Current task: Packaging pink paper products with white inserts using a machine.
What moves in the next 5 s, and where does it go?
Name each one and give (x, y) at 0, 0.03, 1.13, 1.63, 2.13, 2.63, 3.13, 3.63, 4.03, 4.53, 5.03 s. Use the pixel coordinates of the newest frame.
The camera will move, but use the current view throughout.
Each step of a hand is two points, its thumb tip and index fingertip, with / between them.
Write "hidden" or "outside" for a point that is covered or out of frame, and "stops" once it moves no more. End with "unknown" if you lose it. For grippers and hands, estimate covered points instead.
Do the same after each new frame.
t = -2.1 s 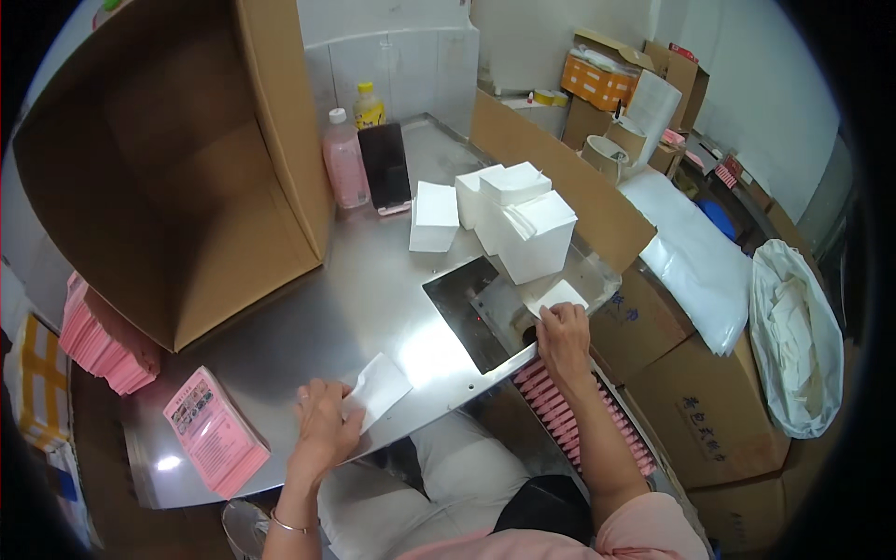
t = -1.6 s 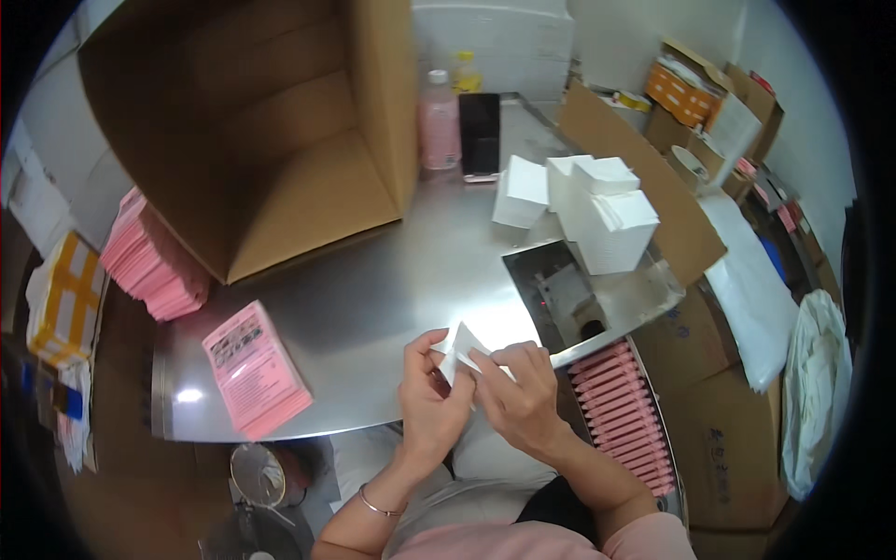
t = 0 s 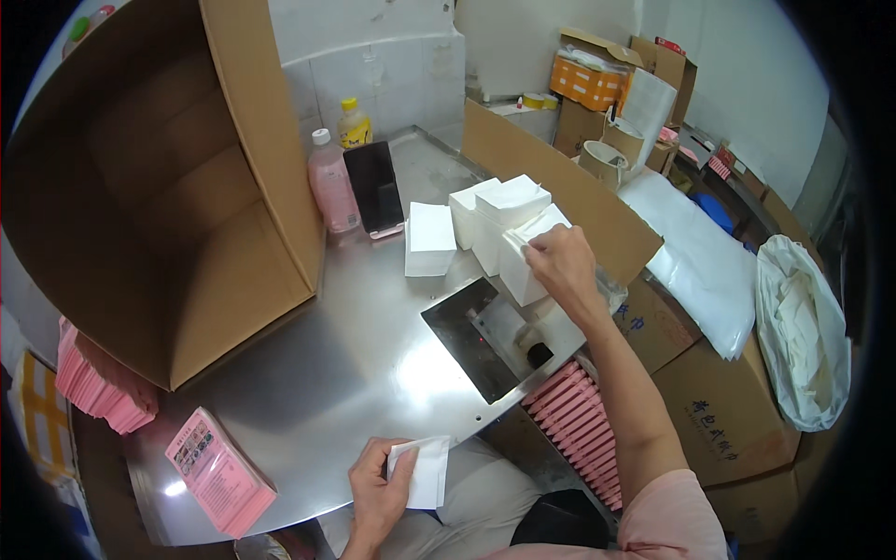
white folded tissue: (423, 472) (422, 471) (411, 462) (420, 469) (424, 468) (426, 468) (309, 351) (296, 329) stops
pink printed wrapper: hidden hidden hidden hidden hidden hidden (205, 463) (214, 457) (396, 398) (381, 385) (378, 385)
small bundle of white tissues: hidden hidden hidden hidden (548, 230) (548, 230) (547, 229) (545, 234) (401, 444) (399, 406) (385, 399)
left hand: (412, 451)/(408, 449) (411, 450)/(407, 449) (394, 437)/(389, 433) (412, 448)/(408, 448) (413, 448)/(409, 447) (411, 450)/(409, 446) (290, 361)/(267, 337) (214, 470)/(210, 471) (420, 450)/(396, 405) (410, 440)/(353, 389) (413, 421)/(370, 380)
right hand: (531, 246)/(537, 246) (530, 248)/(536, 247) (703, 330)/(700, 326) (521, 253)/(530, 239) (534, 247)/(536, 253) (534, 248)/(537, 250) (536, 247)/(542, 246) (540, 250)/(541, 235) (443, 435)/(413, 421) (425, 413)/(388, 394) (397, 402)/(389, 394)

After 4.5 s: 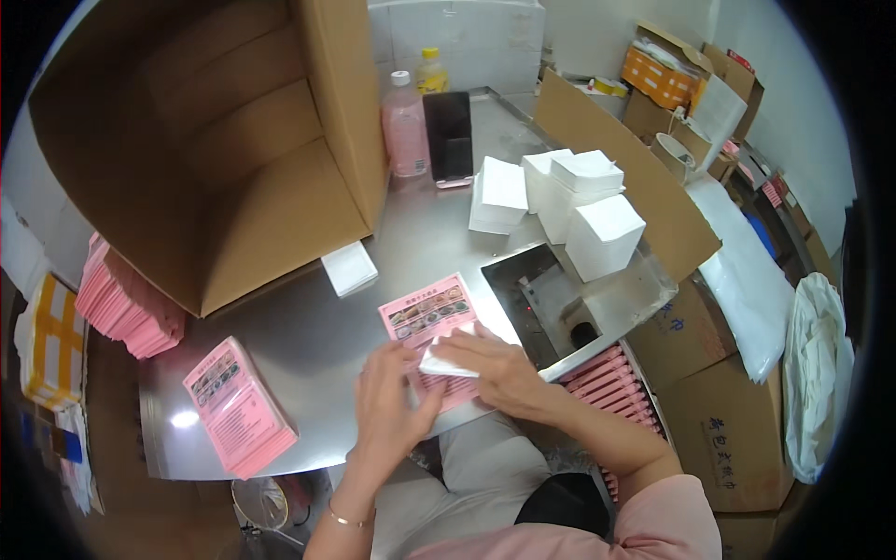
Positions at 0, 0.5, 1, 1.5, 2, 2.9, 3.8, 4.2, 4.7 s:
white folded tissue: (350, 269) (350, 269) (350, 269) (350, 269) (350, 269) (411, 349) (459, 351) (630, 187) (600, 220)
pink printed wrapper: (434, 336) (431, 335) (436, 351) (472, 372) (518, 301) (562, 344) hidden hidden hidden
small bundle of white tissues: (445, 361) (432, 351) (419, 341) hidden hidden hidden hidden hidden hidden
small bundle of white tissues: hidden hidden (606, 213) (514, 283) hidden hidden hidden hidden hidden
left hand: (450, 397)/(402, 337) (455, 378)/(421, 329) (456, 377)/(428, 346) (458, 410)/(452, 362) (446, 428)/(448, 389) (229, 403)/(213, 384) (244, 398)/(237, 393) (235, 415)/(227, 409) (234, 414)/(226, 413)
right hand: (468, 372)/(437, 347) (443, 357)/(437, 348) (591, 233)/(595, 234) (535, 330)/(523, 306) (521, 311)/(524, 309) (457, 359)/(441, 339) (458, 337)/(466, 329) (643, 224)/(637, 197) (618, 237)/(604, 218)

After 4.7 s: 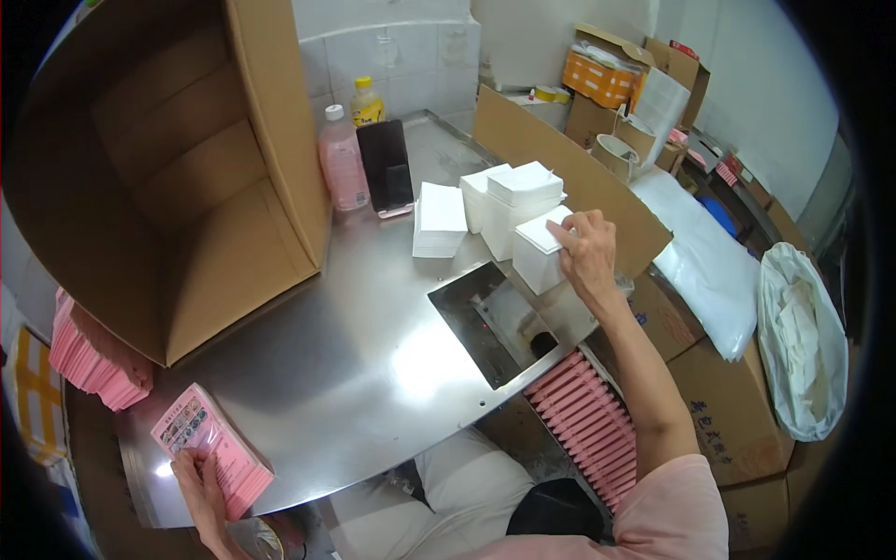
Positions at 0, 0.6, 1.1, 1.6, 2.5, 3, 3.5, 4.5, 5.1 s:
pink printed wrapper: (209, 445) (358, 396) (418, 390) (383, 383) (415, 379) (472, 325) (518, 325) hidden hidden
small bundle of white tissues: hidden (556, 225) (536, 229) hidden hidden hidden hidden hidden hidden
pink printed wrapper: hidden (212, 448) (212, 448) (212, 448) (212, 448) (212, 448) (255, 429) (406, 383) (436, 386)
small bundle of white tissues: hidden hidden hidden hidden hidden hidden (558, 232) (398, 392) hidden
left hand: (209, 460)/(201, 460) (364, 419)/(360, 417) (424, 415)/(420, 401) (415, 423)/(384, 377) (414, 435)/(399, 386) (315, 443)/(316, 423) (233, 446)/(227, 434) (414, 412)/(392, 374) (438, 423)/(424, 390)
right hand: (566, 243)/(550, 226) (545, 244)/(557, 252) (541, 258)/(540, 236) (424, 390)/(413, 368) (439, 465)/(414, 447) (498, 344)/(488, 335) (545, 255)/(549, 251) (488, 327)/(477, 304) (535, 285)/(527, 259)

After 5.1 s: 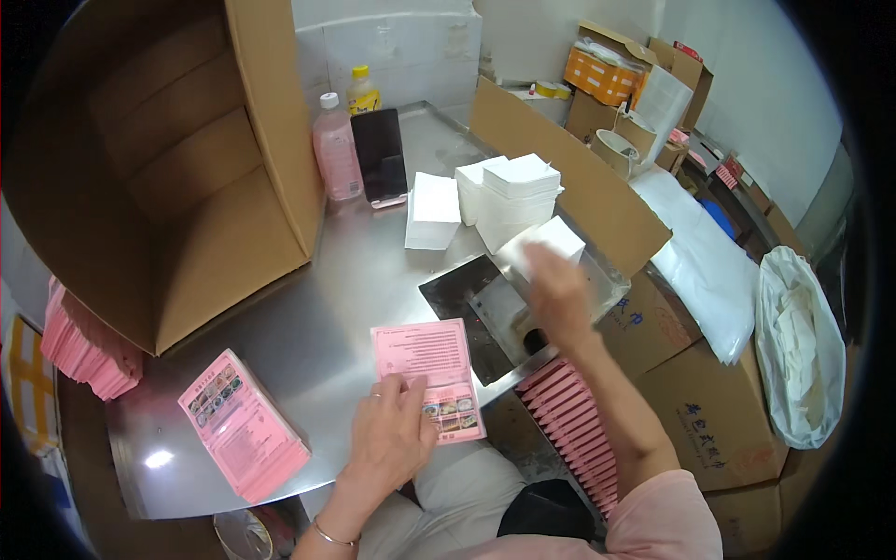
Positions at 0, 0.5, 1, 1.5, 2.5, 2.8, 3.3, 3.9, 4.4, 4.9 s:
pink printed wrapper: (427, 381) (460, 325) (511, 317) hidden hidden hidden hidden hidden hidden hidden
pink printed wrapper: (239, 421) (239, 421) (241, 418) (424, 378) (398, 363) (396, 369) (408, 360) (498, 315) (498, 315) hidden
small bundle of white tissues: hidden hidden hidden hidden (554, 243) (552, 243) (414, 406) hidden hidden hidden
pink printed wrapper: hidden hidden hidden (241, 421) (241, 421) (241, 421) (241, 421) (239, 417) (409, 372) (401, 353)
left hand: (428, 418)/(414, 384) (382, 438)/(381, 397) (234, 445)/(231, 433) (427, 409)/(421, 395) (424, 411)/(375, 373) (423, 404)/(381, 377) (396, 417)/(380, 356) (262, 457)/(245, 440) (416, 406)/(413, 398) (424, 405)/(391, 350)
right hand: (531, 281)/(523, 254) (463, 324)/(457, 312) (542, 258)/(549, 257) (553, 263)/(547, 235) (544, 263)/(547, 262) (546, 264)/(545, 253) (430, 435)/(406, 418) (533, 277)/(539, 257) (559, 261)/(556, 244) (402, 407)/(389, 394)

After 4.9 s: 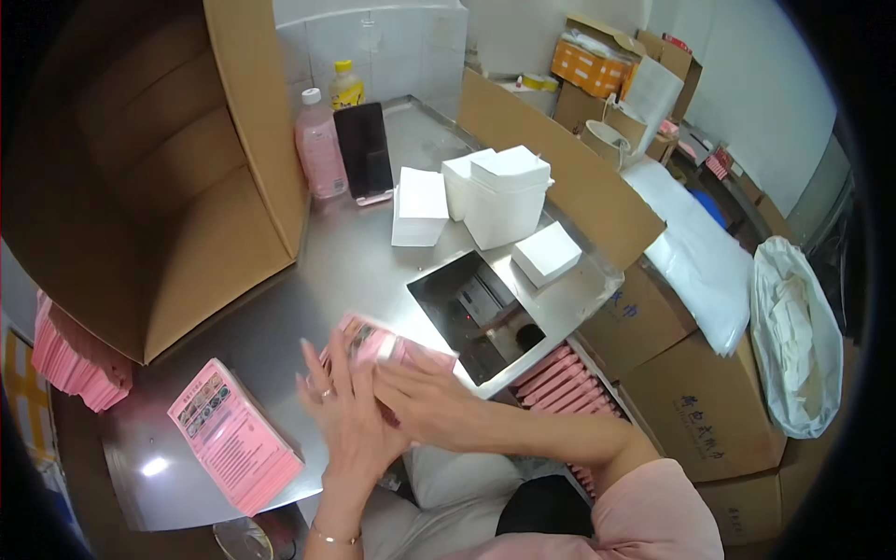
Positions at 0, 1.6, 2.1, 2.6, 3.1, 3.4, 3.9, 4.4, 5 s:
pink printed wrapper: (388, 354) (497, 319) hidden hidden hidden hidden hidden hidden hidden
pink printed wrapper: (231, 431) (232, 427) (425, 394) (386, 376) (396, 357) (422, 382) (427, 337) (491, 318) hidden
small bundle of white tissues: hidden (550, 250) (428, 340) hidden hidden hidden hidden hidden hidden
white folded tissue: hidden hidden hidden hidden hidden hidden (547, 269) (540, 272) (581, 206)
left hand: (414, 407)/(377, 352) (216, 444)/(207, 435) (420, 424)/(414, 386) (408, 408)/(377, 372) (422, 402)/(379, 368) (421, 415)/(407, 384) (402, 428)/(396, 372) (294, 446)/(262, 408) (224, 438)/(218, 433)
right hand: (391, 411)/(376, 398) (530, 269)/(538, 262) (468, 369)/(455, 341) (487, 320)/(489, 300) (540, 273)/(541, 266) (534, 291)/(525, 265) (421, 334)/(420, 323) (515, 301)/(531, 292) (590, 218)/(588, 215)

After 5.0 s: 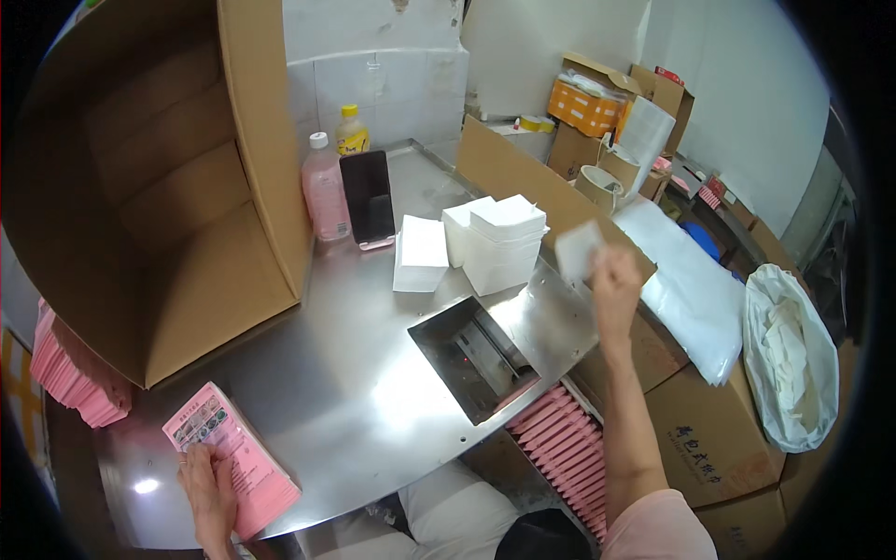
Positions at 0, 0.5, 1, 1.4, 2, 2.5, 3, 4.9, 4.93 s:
white folded tissue: (578, 252) (494, 217) hidden hidden hidden hidden hidden hidden hidden
pink printed wrapper: (227, 451) (229, 453) (216, 434) (388, 428) (437, 418) (371, 435) (383, 423) (449, 365) (452, 367)
small bundle of white tissues: hidden hidden (503, 220) (558, 256) (491, 343) hidden hidden hidden hidden
tall stack of white tissues: (504, 244) (504, 244) (504, 244) (504, 244) (504, 244) (504, 244) (505, 265) (528, 268) (528, 268)
left hand: (226, 466)/(219, 460) (229, 464)/(224, 464) (224, 454)/(221, 453) (395, 446)/(391, 442) (432, 448)/(425, 431) (402, 449)/(367, 407) (404, 449)/(379, 424) (382, 491)/(391, 468) (365, 492)/(377, 476)
right hand: (587, 264)/(585, 261) (495, 222)/(504, 225) (503, 226)/(506, 227) (565, 276)/(560, 266) (497, 374)/(493, 346) (431, 399)/(419, 385) (497, 277)/(507, 233) (466, 369)/(460, 357) (469, 364)/(465, 353)

